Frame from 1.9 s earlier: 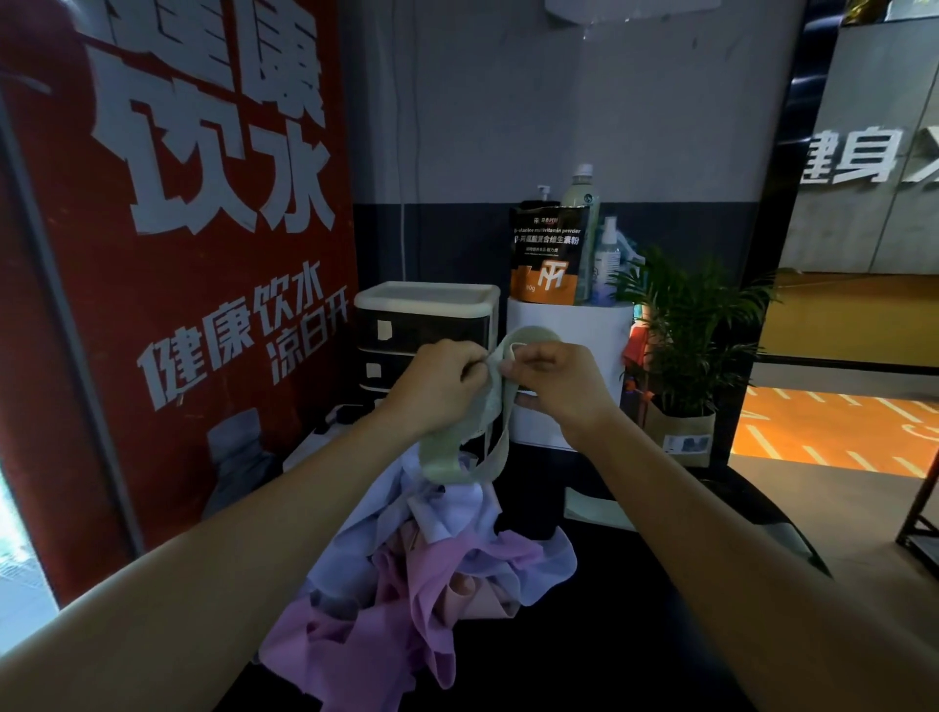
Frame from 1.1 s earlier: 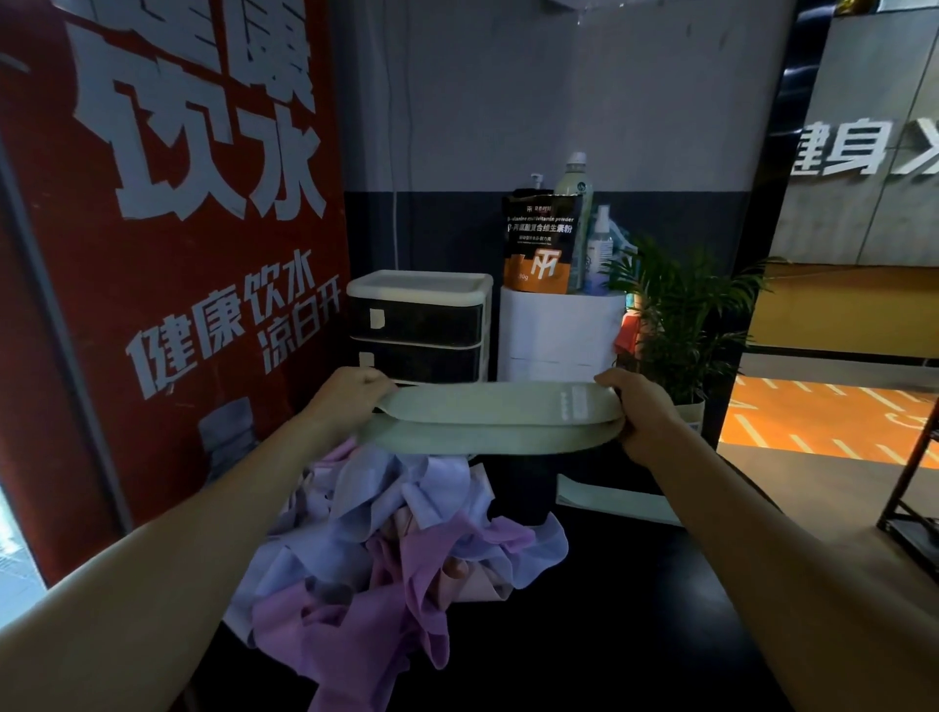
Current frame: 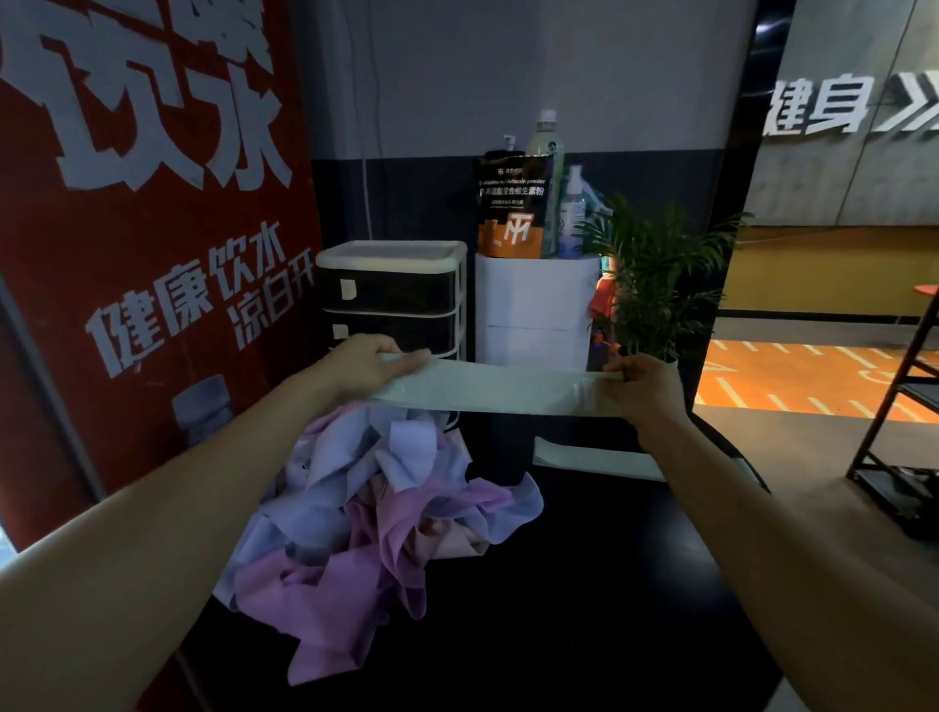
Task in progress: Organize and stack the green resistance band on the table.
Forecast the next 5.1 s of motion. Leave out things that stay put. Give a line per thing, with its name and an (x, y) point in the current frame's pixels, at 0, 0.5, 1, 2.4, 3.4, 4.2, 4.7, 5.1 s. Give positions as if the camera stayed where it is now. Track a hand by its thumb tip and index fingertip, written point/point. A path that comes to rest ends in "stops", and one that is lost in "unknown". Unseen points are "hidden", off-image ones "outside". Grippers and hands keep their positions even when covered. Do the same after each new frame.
green resistance band: (491, 388) (612, 422) (641, 451) (636, 456) (642, 466) stops
green resistance band: hidden hidden hidden hidden hidden (232, 549) (260, 424) (317, 443)
left hand: (432, 354)/(403, 377) (514, 398)/(505, 385) (557, 434)/(546, 422) (548, 464)/(540, 430) (332, 428)/(339, 417) (238, 540)/(207, 524) (273, 423)/(273, 426) (354, 350)/(352, 353)
right hand: (604, 382)/(602, 370) (713, 422)/(706, 407) (744, 458)/(737, 448) (640, 467)/(630, 457) (385, 437)/(383, 422) (332, 487)/(332, 449) (348, 470)/(348, 436) (365, 396)/(373, 384)

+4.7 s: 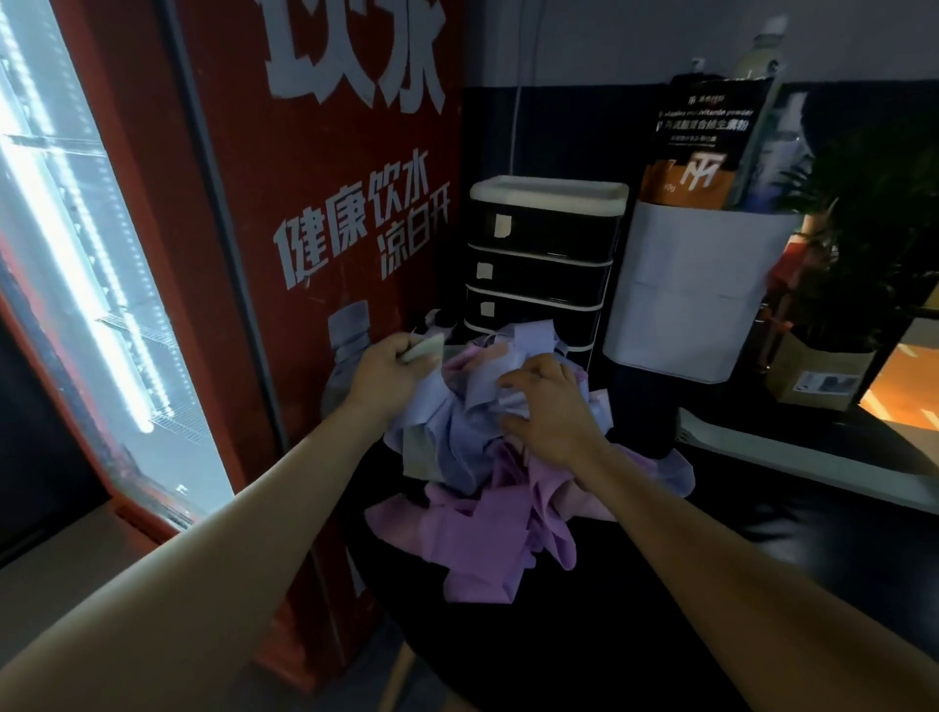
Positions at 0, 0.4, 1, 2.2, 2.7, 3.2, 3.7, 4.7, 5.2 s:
green resistance band: (423, 352) (488, 378) (568, 318) (587, 318) (634, 327) (654, 323) (631, 344) (734, 374) (743, 365)
pile of purple and pink bands: (491, 462) (508, 471) (516, 474) (512, 461) (503, 460) (512, 469) (501, 469) stops
left hand: (435, 354)/(433, 356) (531, 289)/(529, 291) (608, 233)/(584, 212) (543, 228)/(542, 261) (491, 288)/(467, 327) (533, 343)/(536, 351) (550, 248)/(558, 254) (607, 317)/(607, 312) (623, 322)/(616, 336)
right hand: (501, 412)/(499, 378) (536, 339)/(539, 328) (605, 242)/(605, 263) (621, 272)/(619, 275) (719, 238)/(709, 256) (768, 257)/(754, 264) (740, 291)/(732, 305) (851, 367)/(834, 388) (856, 414)/(838, 404)

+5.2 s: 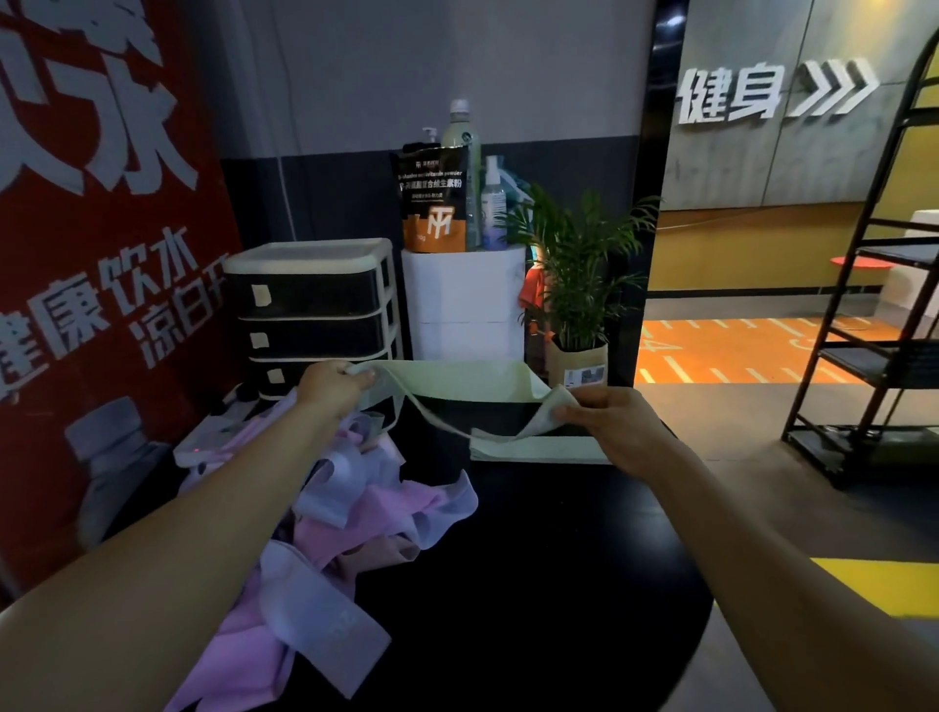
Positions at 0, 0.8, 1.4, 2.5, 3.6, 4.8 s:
green resistance band: (467, 388) (577, 420) (577, 435) (574, 436) (500, 442) (500, 442)
pile of purple and pink bands: (330, 536) (330, 536) (330, 536) (330, 536) (322, 512) (279, 531)
left hand: (376, 368)/(370, 383) (476, 402)/(468, 401) (485, 426)/(472, 421) (480, 450)/(481, 425) (314, 406)/(303, 390) (339, 321)/(344, 319)
right hand: (554, 408)/(547, 402) (664, 415)/(671, 412) (668, 437)/(670, 430) (582, 456)/(575, 447) (376, 422)/(382, 416) (377, 288)/(366, 289)

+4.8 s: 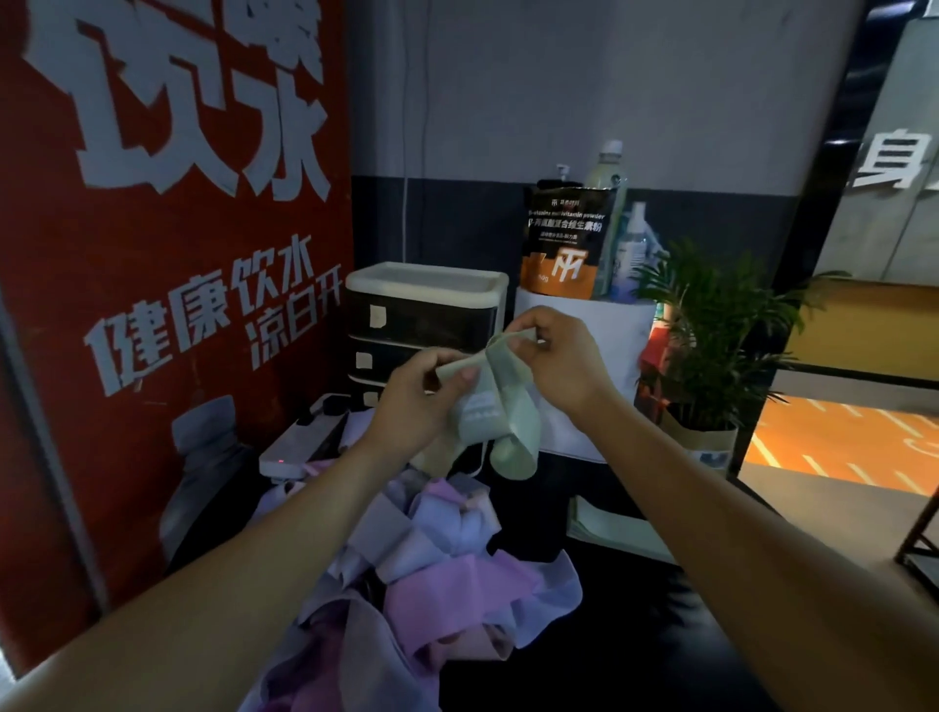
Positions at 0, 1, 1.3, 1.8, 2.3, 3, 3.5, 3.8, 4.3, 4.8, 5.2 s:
green resistance band: (491, 404) (474, 459) (490, 484) (504, 483) (509, 482) (501, 421) (495, 427) (534, 406) (566, 445) (614, 470) (654, 497)
green resistance band: hidden hidden hidden hidden (404, 555) (365, 607) (371, 618) (415, 618) stops
left hand: (472, 366)/(474, 363) (358, 430)/(339, 419) (468, 449)/(474, 466) (442, 464)/(437, 478) (371, 452)/(354, 439) (451, 436)/(437, 426) (427, 327)/(432, 350) (461, 300)/(472, 327) (559, 349)/(557, 358) (614, 320)/(622, 329) (671, 365)/(642, 347)
right hand: (517, 335)/(506, 335) (550, 395)/(536, 394) (549, 396)/(532, 396) (590, 421)/(577, 420) (606, 440)/(593, 439) (601, 384)/(589, 377) (575, 372)/(567, 370) (602, 323)/(591, 326) (614, 319)/(610, 316) (613, 349)/(618, 339) (693, 344)/(687, 359)

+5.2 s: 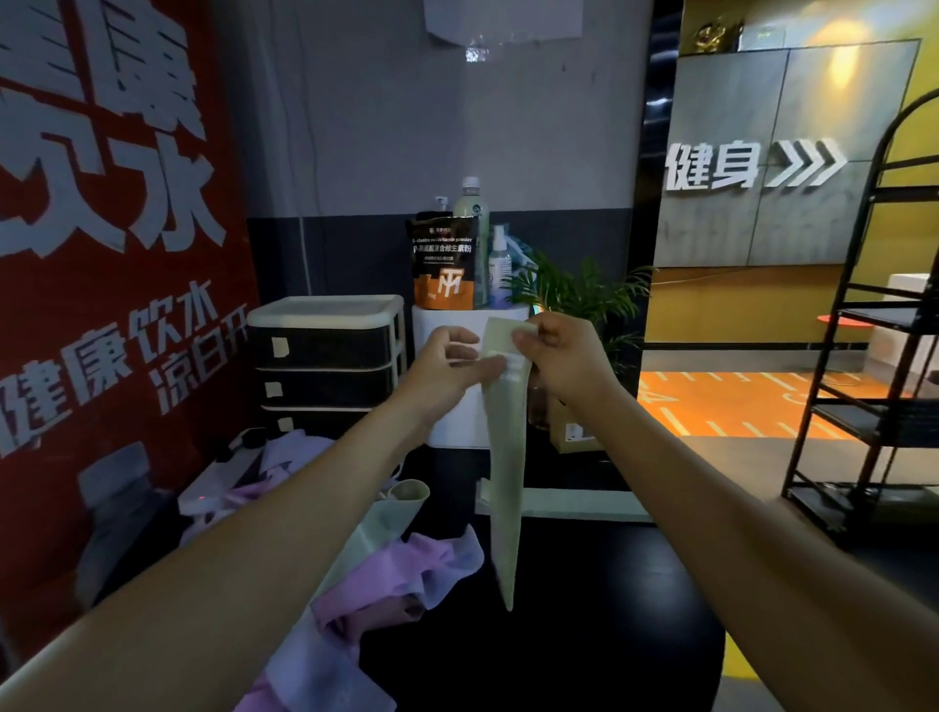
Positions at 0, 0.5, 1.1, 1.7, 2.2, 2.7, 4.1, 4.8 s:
green resistance band: (506, 455) (537, 457) (583, 463) (586, 487) (579, 490) (573, 488) (541, 511) (541, 511)
green resistance band: (374, 531) (374, 531) (374, 531) (374, 531) (374, 531) (374, 531) (325, 562) (274, 550)
left hand: (502, 352)/(484, 342) (563, 422)/(557, 421) (490, 480)/(480, 480) (490, 471)/(483, 464) (501, 494)/(485, 472) (493, 522)/(488, 477) (357, 508)/(365, 493) (340, 498)/(343, 497)
right hand: (518, 334)/(519, 346) (584, 361)/(588, 370) (670, 423)/(671, 434) (669, 475)/(669, 477) (654, 478)/(661, 468) (559, 508)/(557, 481) (414, 520)/(408, 499) (413, 453)/(409, 460)

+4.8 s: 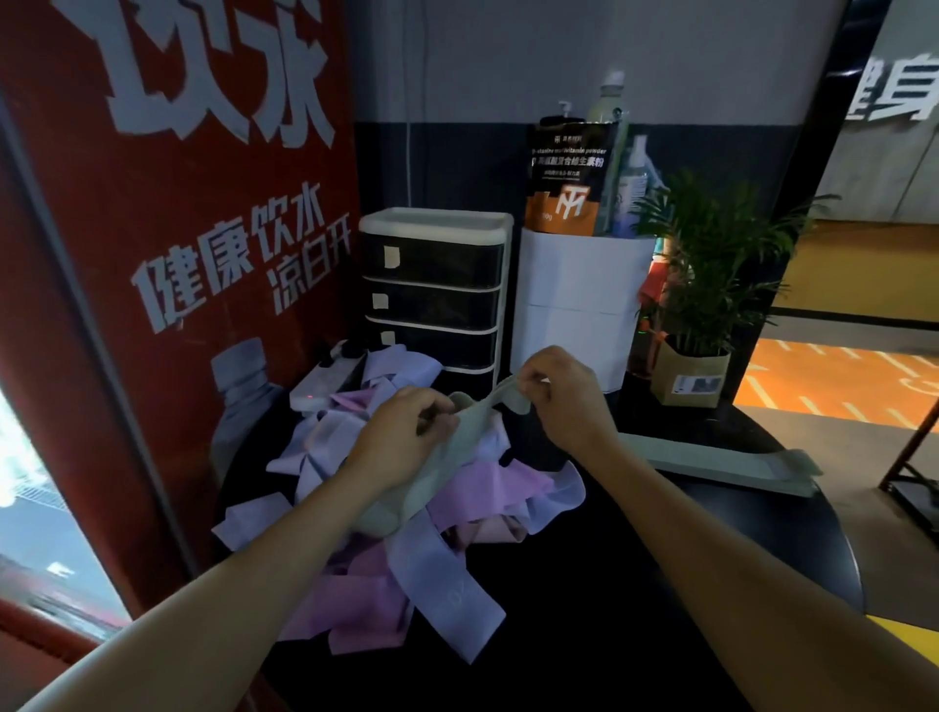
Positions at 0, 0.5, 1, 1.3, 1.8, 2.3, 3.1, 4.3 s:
green resistance band: (448, 452) (501, 401) (556, 391) (527, 402) (616, 329) (600, 362) (683, 415) (629, 414)
left hand: (456, 415)/(457, 415) (508, 384)/(508, 391) (519, 279)/(535, 281) (582, 300)/(590, 288) (492, 368)/(499, 363) (519, 351)/(513, 363) (681, 376)/(672, 335) (552, 352)/(550, 337)
right hand: (532, 380)/(526, 387) (585, 339)/(574, 339) (594, 317)/(576, 313) (591, 284)/(586, 293) (724, 272)/(704, 275) (741, 328)/(719, 332) (712, 323)/(713, 330) (711, 463)/(706, 461)

